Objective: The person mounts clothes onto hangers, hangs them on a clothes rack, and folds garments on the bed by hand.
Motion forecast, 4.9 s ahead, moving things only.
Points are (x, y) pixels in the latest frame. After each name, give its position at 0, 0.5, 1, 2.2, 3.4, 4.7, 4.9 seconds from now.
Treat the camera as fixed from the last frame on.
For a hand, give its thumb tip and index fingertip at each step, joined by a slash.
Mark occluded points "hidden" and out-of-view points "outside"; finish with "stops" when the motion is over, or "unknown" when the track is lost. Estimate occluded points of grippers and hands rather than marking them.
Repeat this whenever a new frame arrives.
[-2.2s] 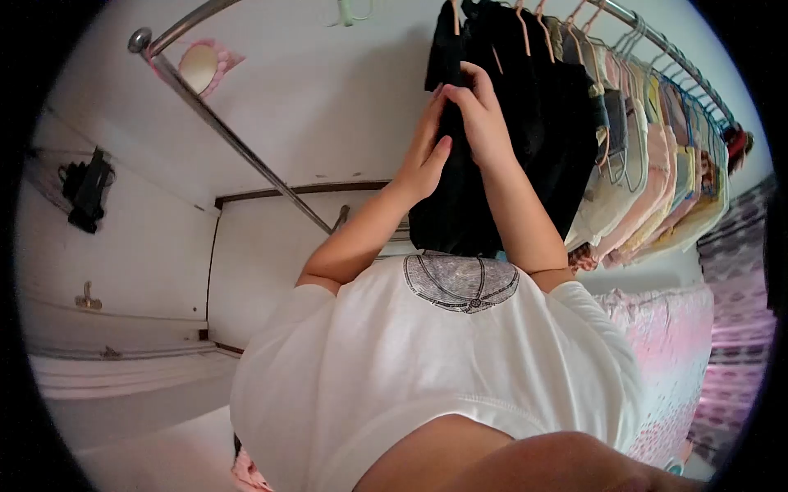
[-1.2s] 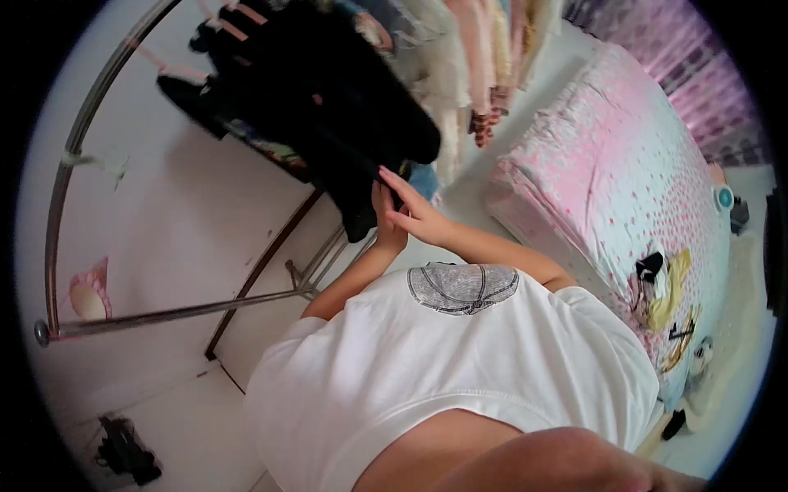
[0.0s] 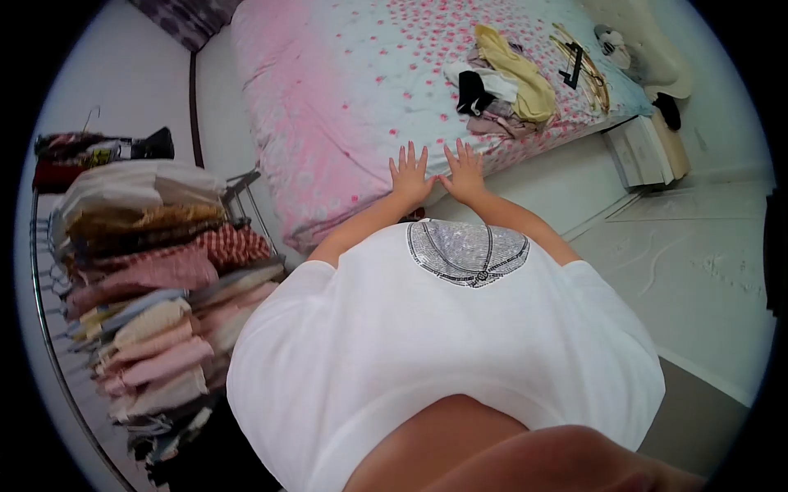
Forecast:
black and white top: (480, 90) (480, 90) (480, 90) (487, 80) (505, 54) (516, 41) (522, 46)
right hand: (440, 177)/(445, 146) (462, 129)/(472, 101) (489, 115)/(500, 92) (527, 89)/(526, 69) (521, 23)/(515, 19) (556, 18)/(555, 16) (557, 29)/(554, 27)

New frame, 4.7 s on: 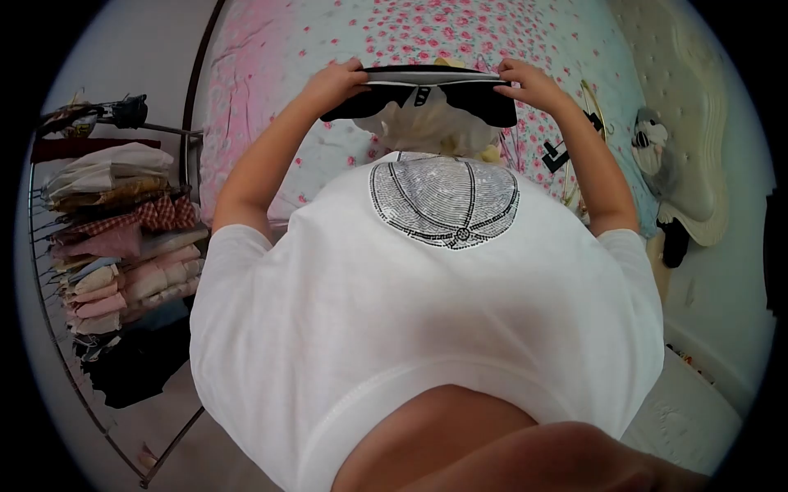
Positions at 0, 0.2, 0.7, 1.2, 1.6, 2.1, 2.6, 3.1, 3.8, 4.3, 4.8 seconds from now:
black and white top: (422, 111) (437, 118) (451, 112) (465, 100) (460, 89) (463, 87) (463, 87) (458, 91) (414, 129) (385, 124) (336, 129)
purple hanger: (504, 120) (504, 120) (504, 120) (501, 104) (503, 109) (501, 113) (522, 112) (510, 92) (449, 105) (429, 54) (344, 38)
left hand: (363, 88)/(360, 83) (378, 100)/(366, 99) (422, 103)/(414, 105) (427, 101)/(417, 110) (430, 96)/(420, 103) (437, 92)/(427, 100) (440, 94)/(430, 99) (440, 98)/(427, 100) (429, 105)/(427, 90) (358, 81)/(355, 74) (264, 91)/(262, 81)
right hand: (499, 91)/(505, 85) (509, 104)/(511, 99) (520, 132)/(518, 128) (489, 136)/(495, 123) (488, 135)/(494, 123) (485, 130)/(491, 122) (520, 107)/(520, 114) (550, 95)/(542, 99) (456, 99)/(449, 103) (439, 103)/(439, 91) (428, 106)/(427, 94)

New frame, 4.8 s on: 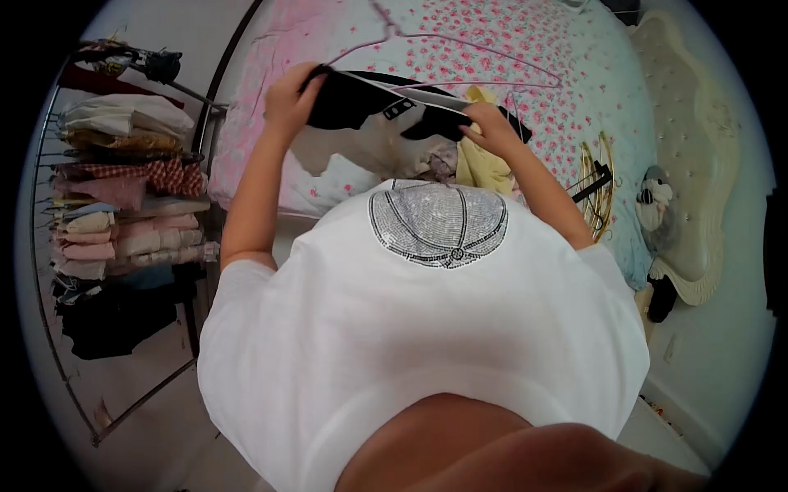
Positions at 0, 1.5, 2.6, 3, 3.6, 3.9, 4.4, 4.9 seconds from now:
black and white top: (382, 129) (419, 130) (419, 134) (423, 131) (417, 131) (395, 131) (343, 147) (281, 195)
purple hanger: (412, 47) (399, 92) (411, 94) (417, 79) (414, 74) (403, 77) (336, 108) (246, 179)
left hand: (322, 75)/(321, 65) (336, 100)/(331, 97) (378, 104)/(375, 95) (367, 87)/(365, 80) (352, 93)/(351, 89) (336, 92)/(336, 88) (278, 135)/(277, 126) (231, 219)/(229, 219)
right hand: (462, 129)/(464, 117) (513, 113)/(525, 89) (484, 113)/(487, 100) (501, 109)/(506, 100) (508, 101)/(513, 95) (488, 102)/(488, 97) (417, 114)/(435, 111) (298, 125)/(310, 113)

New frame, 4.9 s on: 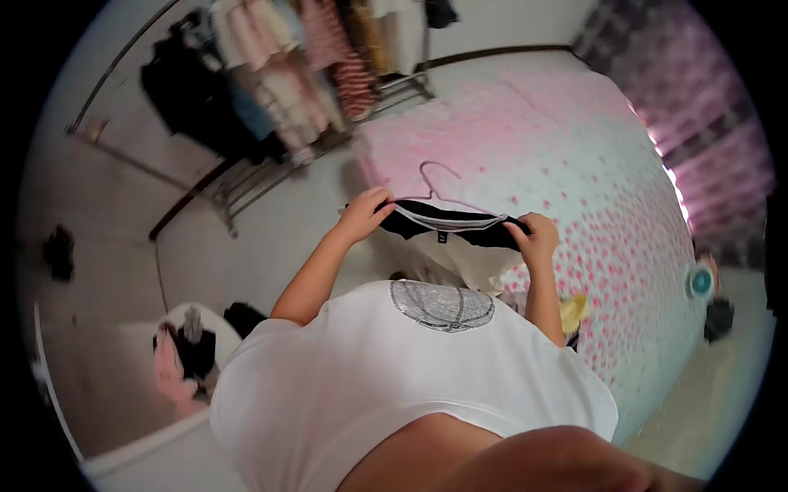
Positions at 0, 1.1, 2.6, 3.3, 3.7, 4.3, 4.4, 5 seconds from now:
black and white top: (443, 242) (208, 211) (140, 109) (153, 94) (156, 90) (144, 86) (144, 90) (155, 91)
purple hanger: (437, 200) (170, 171) (115, 90) (128, 67) (131, 63) (124, 71) (124, 71) hidden
left hand: (393, 205)/(390, 200) (187, 207)/(187, 204) (131, 92)/(131, 85) (141, 67)/(142, 60) (146, 65)/(147, 59) (130, 96)/(137, 80) (131, 101)/(138, 86) unknown
right hand: (507, 222)/(520, 224) (205, 171)/(204, 151) (134, 108)/(134, 88) (141, 76)/(142, 61) (144, 75)/(145, 61) (139, 97)/(141, 79) (140, 103)/(140, 85) (156, 111)/(157, 92)

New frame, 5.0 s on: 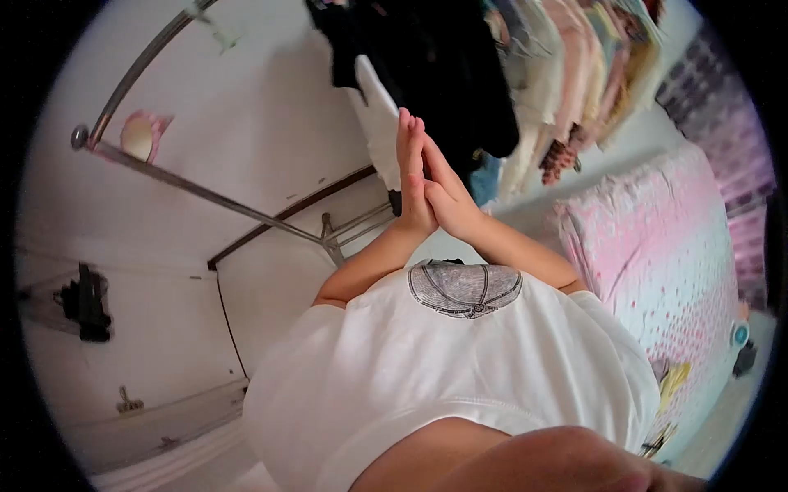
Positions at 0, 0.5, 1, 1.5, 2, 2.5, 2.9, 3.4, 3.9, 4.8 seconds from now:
black and white top: (376, 111) (516, 234) stops
yellow top: (672, 384) (672, 384) (672, 384) (672, 384) (672, 384) (672, 384) (658, 391) (684, 390) (680, 403) (700, 402)
right hand: (423, 184)/(415, 126) (608, 284)/(626, 265) (637, 372)/(651, 380) (657, 377)/(669, 391) unknown

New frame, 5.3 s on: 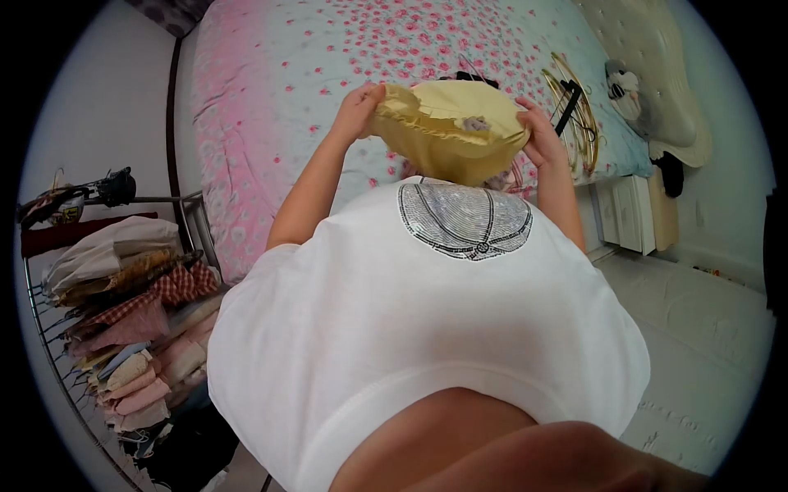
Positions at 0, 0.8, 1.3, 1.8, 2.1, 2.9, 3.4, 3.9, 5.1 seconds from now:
yellow top: (449, 129) (427, 133) (402, 147) (416, 146) (419, 142) (419, 152) (415, 154) (440, 143) (454, 135)
lilac hanger: (474, 70) (474, 70) (474, 70) (504, 70) (542, 80) (644, 149) (554, 148) (581, 157) (522, 124)
left hand: (382, 88)/(389, 95) (387, 128)/(382, 122) (373, 165)/(366, 159) (395, 153)/(387, 151) (399, 144)/(391, 142) (386, 135)/(379, 136) (370, 130)/(364, 124) (421, 122)/(422, 111) (416, 109)/(406, 104)
right hand: (519, 112)/(515, 99) (495, 132)/(492, 128) (469, 122)/(471, 106) (485, 101)/(493, 98) (519, 95)/(524, 101) (530, 89)/(537, 96) (558, 103)/(565, 109) (543, 106)/(547, 110) (525, 86)/(523, 92)

